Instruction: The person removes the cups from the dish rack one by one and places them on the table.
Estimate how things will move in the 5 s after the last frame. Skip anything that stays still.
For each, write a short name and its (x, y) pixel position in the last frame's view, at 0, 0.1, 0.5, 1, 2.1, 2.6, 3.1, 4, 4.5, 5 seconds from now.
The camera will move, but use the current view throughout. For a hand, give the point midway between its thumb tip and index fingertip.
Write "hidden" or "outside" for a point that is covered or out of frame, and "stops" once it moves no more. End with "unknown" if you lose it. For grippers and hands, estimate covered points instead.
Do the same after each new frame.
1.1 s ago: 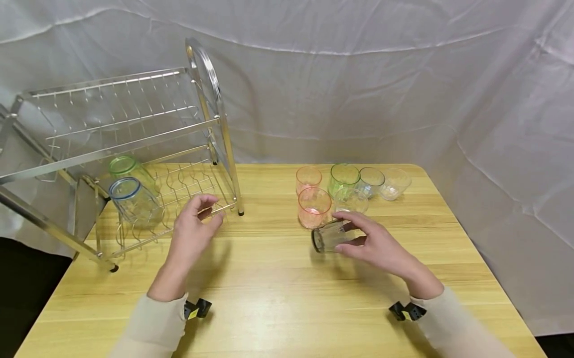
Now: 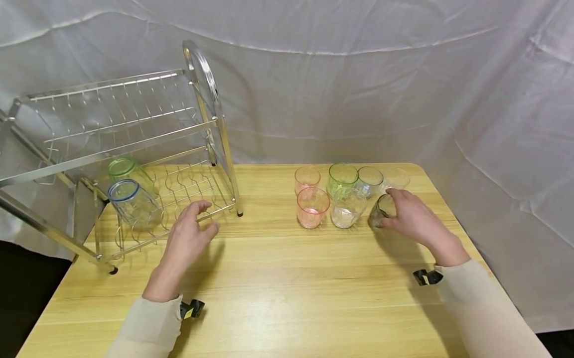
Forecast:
blue transparent cup: (135, 205) (135, 205) (135, 205) (135, 205) (135, 205) (135, 205) (140, 203) (143, 203) (143, 199) (164, 203)
left hand: (215, 213) (215, 213) (215, 213) (216, 214) (212, 212) (144, 181) (134, 181) (139, 188) (142, 185) (164, 192)

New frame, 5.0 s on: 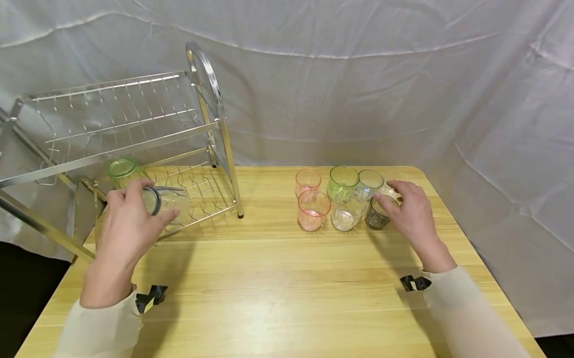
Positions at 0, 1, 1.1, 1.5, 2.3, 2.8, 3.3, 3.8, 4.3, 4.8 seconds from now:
blue transparent cup: (166, 204) (249, 226) (255, 228) (275, 236) (286, 241) (308, 240) (335, 240) (363, 241) (409, 238) (418, 214)
left hand: (165, 193) (246, 223) (251, 226) (271, 234) (279, 241) (239, 218) (215, 212) (215, 216) (217, 218) (219, 220)
right hand: (383, 189) (330, 214) (323, 216) (305, 231) (298, 239) (319, 235) (341, 233) (367, 232) (412, 226) (419, 204)

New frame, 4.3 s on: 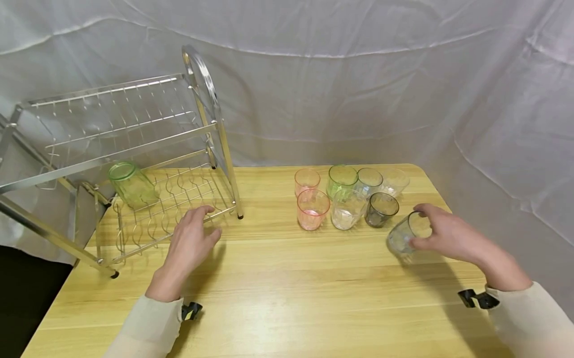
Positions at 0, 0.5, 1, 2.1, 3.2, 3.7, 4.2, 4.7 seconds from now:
blue transparent cup: (408, 236) (417, 211) (414, 209) stops
green transparent cup: (134, 186) (134, 186) (134, 186) (134, 186) (134, 186) (141, 188) (139, 188) (145, 181)
left hand: (217, 219) (219, 220) (219, 221) (218, 219) (142, 174) (143, 172) (138, 175) (145, 176)
right hand: (411, 224) (419, 202) (414, 199) stops

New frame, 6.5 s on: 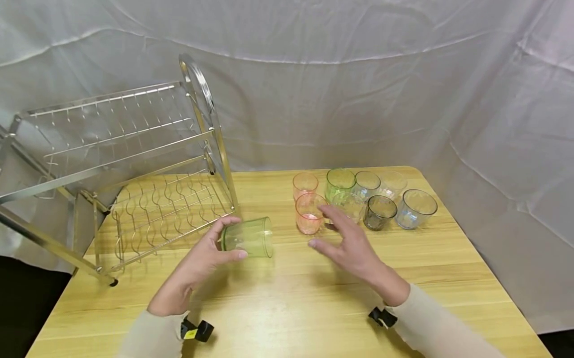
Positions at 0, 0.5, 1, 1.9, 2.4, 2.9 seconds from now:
green transparent cup: (248, 239) (268, 246) (272, 248) (315, 239) (321, 244) (318, 247)
left hand: (244, 236) (267, 244) (273, 247) (211, 222) (214, 229) (215, 231)
right hand: (316, 224) (286, 244) (285, 245) (315, 234) (314, 237) (309, 239)

